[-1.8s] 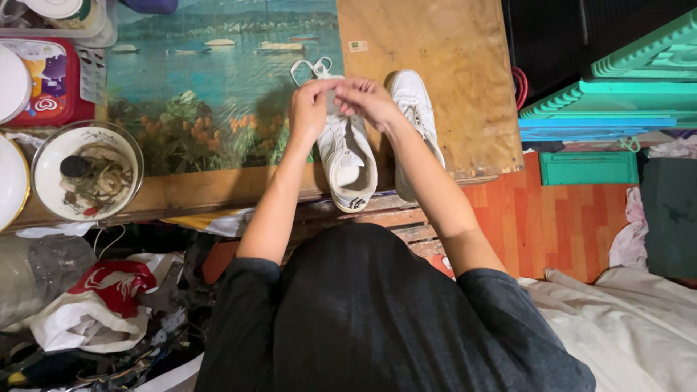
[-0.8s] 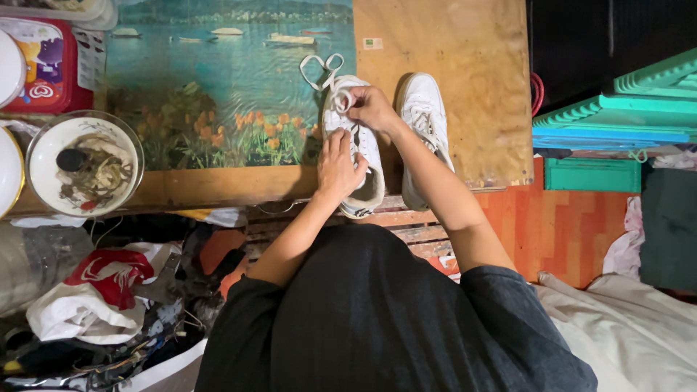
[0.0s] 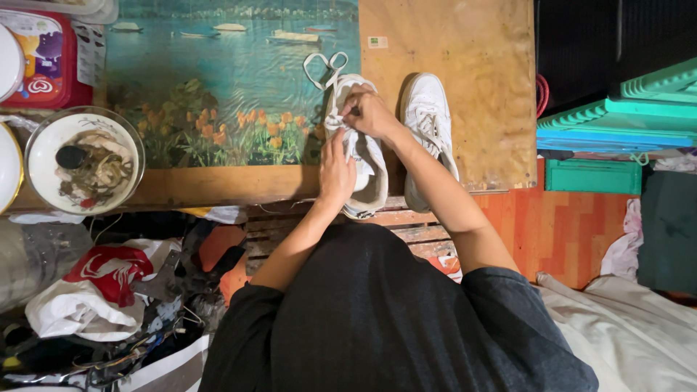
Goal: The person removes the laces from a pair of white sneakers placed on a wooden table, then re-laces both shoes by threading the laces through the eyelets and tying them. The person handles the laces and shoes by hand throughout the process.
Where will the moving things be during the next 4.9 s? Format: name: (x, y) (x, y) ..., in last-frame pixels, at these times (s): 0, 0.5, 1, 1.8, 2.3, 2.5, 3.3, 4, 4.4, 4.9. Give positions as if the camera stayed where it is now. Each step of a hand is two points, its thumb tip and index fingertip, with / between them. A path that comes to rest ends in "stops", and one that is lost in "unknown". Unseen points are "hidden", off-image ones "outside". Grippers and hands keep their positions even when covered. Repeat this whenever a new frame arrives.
white shoelace: (330, 78) (330, 74) (333, 74) (337, 67) (336, 69) (336, 66) (337, 73) stops
left hand: (351, 158)/(341, 129) (348, 148)/(338, 121) (355, 141)/(344, 102) (342, 110)/(341, 109) (340, 105)/(342, 106) (342, 105)/(343, 106) (349, 143)/(345, 100) (367, 102)/(368, 100) (365, 91)/(364, 87) (365, 95)/(366, 94)
right hand: (349, 118)/(345, 114) (353, 120)/(339, 99) (359, 126)/(357, 116) (356, 120)/(354, 112) (357, 119)/(355, 112) (357, 120)/(355, 114) (367, 134)/(366, 132) (368, 147)/(365, 128) (362, 116)/(365, 111) (380, 114)/(382, 114)

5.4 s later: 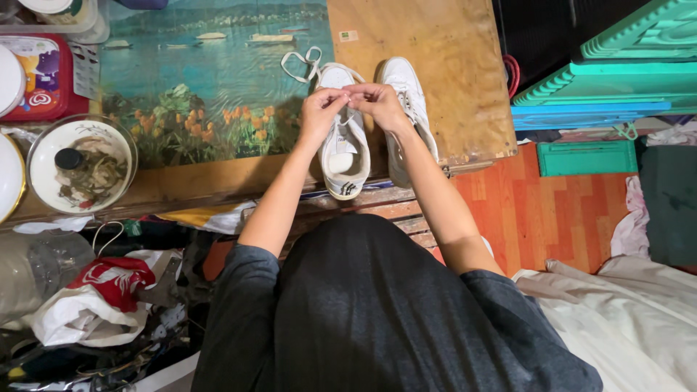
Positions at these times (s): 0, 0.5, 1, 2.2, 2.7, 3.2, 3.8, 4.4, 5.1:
white sneaker: (343, 133) (343, 133) (343, 133) (342, 132) (337, 132) (339, 133) (337, 132) (333, 135) (329, 133)
white shoelace: (314, 72) (312, 72) (314, 72) (313, 73) (312, 75) (332, 104) (371, 155) (400, 186) (419, 219)
left hand: (345, 98)/(345, 93) (350, 107)/(349, 104) (340, 94)/(333, 79) (359, 134)/(340, 115) (368, 143)/(356, 115) (366, 146)/(348, 121) (368, 143)/(353, 117) (371, 141)/(357, 117) (369, 129)/(356, 114)
right hand: (352, 103)/(348, 92) (359, 98)/(357, 95) (348, 91)/(346, 86) (344, 88)/(345, 87) (349, 115)/(350, 115) (395, 137)/(394, 136) (445, 236)/(453, 237) (517, 284)/(532, 278) outside/(602, 363)

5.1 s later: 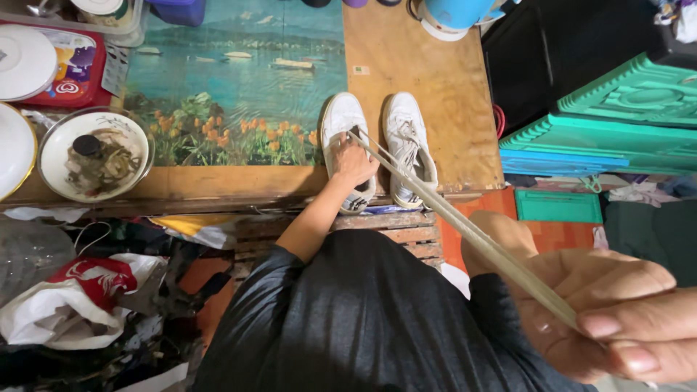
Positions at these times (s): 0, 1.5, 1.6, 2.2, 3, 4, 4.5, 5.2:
white sneaker: (347, 150) (374, 153) (374, 153) (374, 153) (348, 157) stops
white shoelace: (446, 212) (373, 123) (379, 128) (396, 236) (371, 243) (370, 203) (358, 164) (355, 159)
left hand: (375, 157)/(363, 144) (352, 128)/(345, 113) (356, 127)/(357, 117) (366, 212)/(367, 211) (371, 256)/(387, 244) (369, 244)/(396, 235) (354, 156)/(347, 153) (348, 136)/(346, 142)
right hand: (602, 363)/(609, 335) (469, 166)/(467, 142) (484, 175)/(478, 148) (522, 340)/(504, 325) (354, 143)/(349, 129) (360, 179)/(361, 166) (366, 171)/(370, 163) (369, 170)/(375, 163)

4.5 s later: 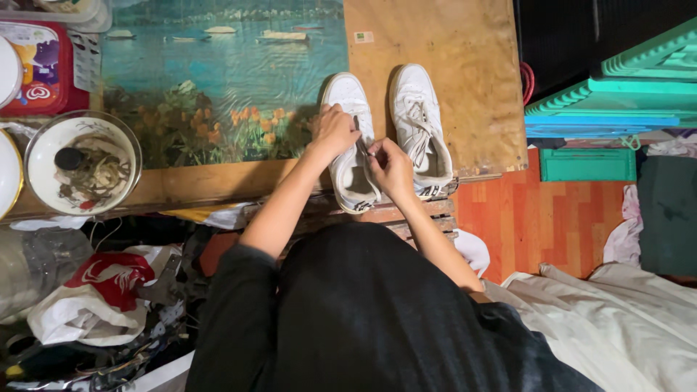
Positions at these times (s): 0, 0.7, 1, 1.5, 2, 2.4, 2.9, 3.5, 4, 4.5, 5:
white shoelace: (363, 147) (359, 138) (358, 133) (339, 131) (343, 133) (342, 151) (325, 152) (343, 156) (359, 151) (327, 149) (305, 131)
left hand: (358, 136)/(350, 133) (351, 108)/(350, 114) (347, 104)/(349, 109) (320, 88)/(325, 84) (323, 100)/(333, 90) (304, 93)/(313, 80) (318, 107)/(330, 94) (298, 107)/(309, 98) (284, 99)/(292, 90) (279, 99)/(286, 88) (260, 115)/(265, 101)
right hand: (371, 158)/(375, 150) (375, 156)/(380, 148) (376, 153)/(382, 146) (376, 154)/(381, 145) (350, 129)/(337, 130) (373, 193)/(363, 190) (351, 164)/(341, 148) (391, 211)/(384, 208) (463, 211)/(459, 205) (391, 132)/(389, 127) (352, 120)/(347, 113)

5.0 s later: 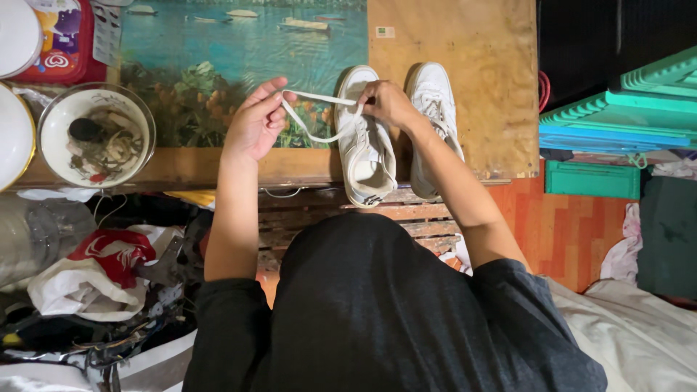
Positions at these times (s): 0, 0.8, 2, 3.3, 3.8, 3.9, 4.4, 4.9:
white shoelace: (318, 118) (315, 113) (314, 110) (398, 154) (396, 155) (396, 152) (374, 128) (365, 130)
left hand: (277, 96)/(282, 82) (276, 98)/(281, 85) (271, 108)/(276, 96) (345, 112)/(341, 98) (338, 107)/(338, 96) (336, 105)/(336, 96) (340, 111)/(341, 102) (333, 115)/(343, 109)
right hand: (365, 110)/(361, 104) (368, 120)/(364, 112) (367, 129)/(369, 126) (503, 246)/(501, 242) (485, 230)/(478, 229) (489, 204)/(484, 204) (379, 130)/(383, 122) (360, 123)/(368, 119)

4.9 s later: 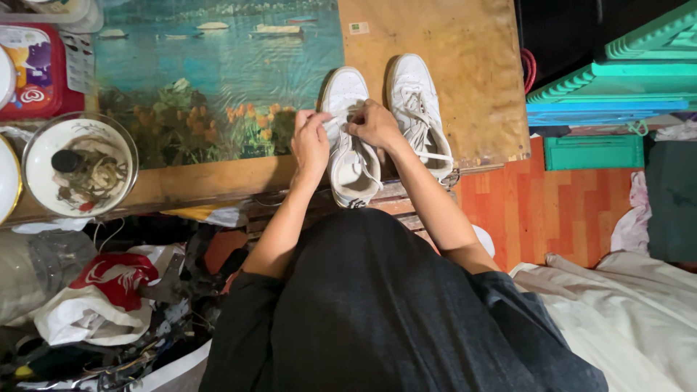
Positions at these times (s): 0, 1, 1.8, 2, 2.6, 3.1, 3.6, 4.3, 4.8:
white shoelace: (354, 136) (360, 143) (363, 167) (362, 167) (364, 179) (365, 189) (365, 201) (360, 162) (374, 147)
left hand: (320, 125)/(329, 118) (337, 111)/(327, 107) (348, 127)/(340, 111) (347, 125)/(339, 110) (341, 121)/(342, 119) (341, 115)/(341, 112) (340, 121)/(339, 111) (338, 122)/(334, 111) (346, 135)/(333, 111)
right hand: (348, 130)/(356, 124) (374, 159)/(378, 157) (385, 206)/(388, 203) (383, 213)/(385, 210) (381, 214)/(383, 219) (387, 233)/(386, 236) (378, 175)/(385, 179) (343, 118)/(348, 113) (381, 86)/(381, 93)

